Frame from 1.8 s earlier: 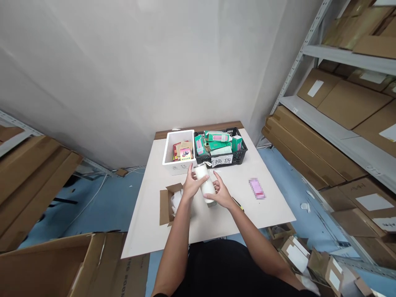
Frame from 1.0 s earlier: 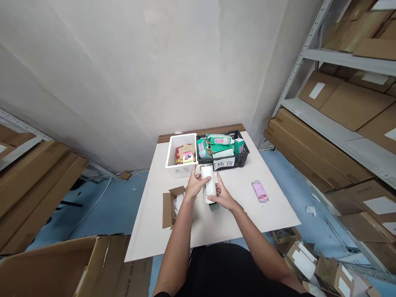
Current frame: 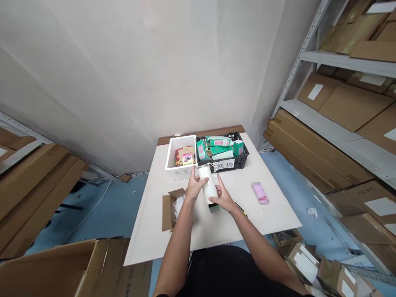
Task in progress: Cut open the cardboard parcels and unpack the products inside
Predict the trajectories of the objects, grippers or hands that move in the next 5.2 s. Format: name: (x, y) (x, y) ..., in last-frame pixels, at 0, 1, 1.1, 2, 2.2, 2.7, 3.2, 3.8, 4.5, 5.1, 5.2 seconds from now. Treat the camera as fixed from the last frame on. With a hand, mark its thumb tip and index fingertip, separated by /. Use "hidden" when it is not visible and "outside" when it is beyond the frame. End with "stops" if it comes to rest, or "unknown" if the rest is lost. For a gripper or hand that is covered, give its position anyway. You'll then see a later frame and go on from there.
white cylindrical tumbler: (208, 183) (210, 193) (209, 193) hidden hidden hidden hidden hidden hidden hidden hidden
green and white product box: (213, 207) (215, 204) (214, 203) (211, 203) (211, 202) (211, 202) (213, 174) (218, 146) (223, 144) stops
open cardboard box with white padding: (175, 209) (175, 209) (175, 209) (175, 209) (175, 209) (175, 209) (175, 209) (175, 209) (181, 211) (188, 211) (189, 209)
left hand: (210, 178)/(194, 166) (211, 191)/(203, 176) (212, 194)/(205, 180) (210, 203)/(210, 196) (209, 208)/(211, 201) (210, 207)/(206, 199) (212, 179)/(207, 174) (205, 150)/(197, 146) (178, 213)/(177, 207) (178, 232)/(182, 227) (179, 229)/(184, 225)
right hand: (208, 199)/(218, 175) (218, 199)/(219, 203) (218, 199)/(219, 203) (216, 207)/(213, 202) (218, 207)/(218, 201) (215, 208)/(216, 200) (216, 177)/(218, 173) (223, 148)/(225, 140) (188, 200)/(184, 190) (189, 230)/(187, 226) (190, 227)/(186, 226)

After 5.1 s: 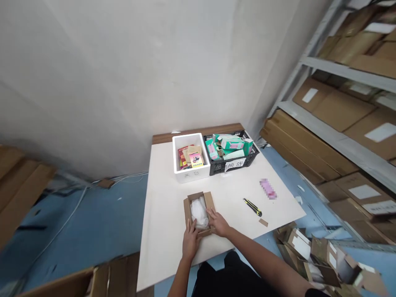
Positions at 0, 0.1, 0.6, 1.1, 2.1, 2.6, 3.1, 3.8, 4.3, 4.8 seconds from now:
open cardboard box with white padding: (199, 213) (201, 210) (230, 207) (301, 234) (319, 248) (319, 248) hidden hidden hidden hidden
left hand: (199, 236)/(203, 230) (199, 234)/(204, 228) (224, 225)/(226, 225) (327, 274)/(325, 273) (373, 280)/(383, 270) (306, 259)/(310, 242) (184, 293)/(179, 269) outside outside outside
right hand: (211, 233)/(207, 229) (211, 230)/(207, 229) (239, 233)/(236, 225) (340, 296)/(341, 289) outside/(392, 288) (321, 259)/(325, 243) (216, 272)/(214, 249) outside outside outside

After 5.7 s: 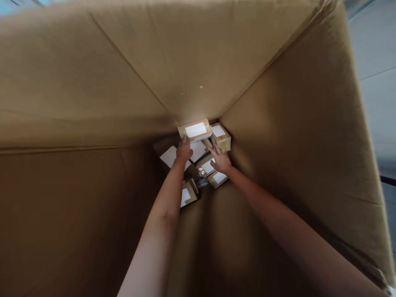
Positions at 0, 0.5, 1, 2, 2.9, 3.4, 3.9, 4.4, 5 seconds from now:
taped cardboard parcel with white label: (195, 130) (195, 133) (198, 151) hidden outside outside outside outside outside
left hand: (191, 151)/(190, 138) (188, 153)/(186, 140) (188, 163)/(184, 155) unknown
right hand: (212, 161)/(209, 146) (210, 143)/(209, 128) (213, 157)/(211, 152) unknown

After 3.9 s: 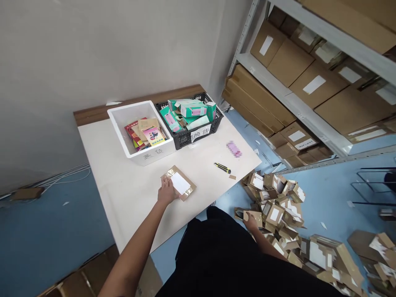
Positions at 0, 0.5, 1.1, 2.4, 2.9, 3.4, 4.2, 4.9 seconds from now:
yellow and black utility knife: (223, 167) (219, 167) (182, 174) (204, 177) (199, 173) (201, 178) (201, 186) (195, 184)
left hand: (180, 195)/(169, 179) (184, 195)/(172, 180) (187, 195)/(175, 179) (191, 194)/(178, 181) (188, 192)/(184, 182) (186, 191)/(184, 183) (175, 187)/(172, 180) (180, 197)/(184, 182)
right hand: (243, 219)/(241, 210) (224, 174)/(221, 165) (187, 177)/(181, 169) (198, 184)/(204, 174) (196, 174)/(196, 171) (196, 177)/(199, 179) (194, 186)/(200, 186) (188, 191)/(195, 186)

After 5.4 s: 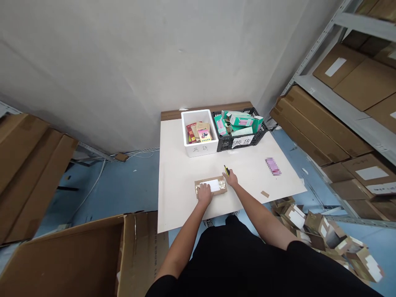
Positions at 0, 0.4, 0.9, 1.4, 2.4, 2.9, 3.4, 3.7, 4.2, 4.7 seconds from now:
yellow and black utility knife: (227, 172) (234, 187) (230, 183) (230, 184) (229, 177) (230, 185) (219, 189) (217, 188) (218, 181) (207, 173)
left hand: (213, 193)/(210, 183) (213, 192)/(213, 182) (214, 193)/(213, 183) (214, 193)/(213, 183) (212, 188)/(209, 183) (205, 202)/(209, 190) (206, 192)/(200, 186) (203, 191)/(199, 185) (212, 188)/(203, 176) (212, 188)/(203, 176)
right hand: (224, 174)/(227, 174) (228, 181)/(231, 188) (226, 181)/(230, 188) (226, 184)/(232, 190) (225, 177)/(228, 178) (226, 179)/(226, 182) (216, 180)/(216, 184) (213, 179)/(214, 182) (215, 181)/(215, 176) (208, 176)/(206, 171)

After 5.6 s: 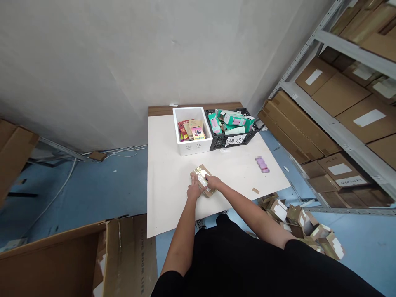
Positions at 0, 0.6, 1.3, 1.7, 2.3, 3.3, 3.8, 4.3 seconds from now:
taped cardboard parcel with white label: (203, 181) (206, 180) (206, 178) (211, 174) (217, 172) (216, 172) (217, 174) (221, 172)
yellow and black utility knife: (206, 177) (224, 191) (223, 181) (228, 169) (232, 165) (237, 172) (240, 181) (228, 162)
left hand: (206, 186)/(196, 175) (206, 187)/(196, 175) (207, 182)/(198, 174) (215, 185)/(208, 176) (218, 179)/(212, 172) (219, 177)/(213, 171) (218, 176)/(212, 170) (216, 182)/(214, 181)
right hand: (207, 188)/(204, 179) (223, 194)/(223, 185) (216, 181)/(222, 180) (222, 170)/(227, 169) (227, 164)/(229, 166) (231, 169)/(236, 173) (234, 171)/(236, 177) (223, 161)/(226, 162)

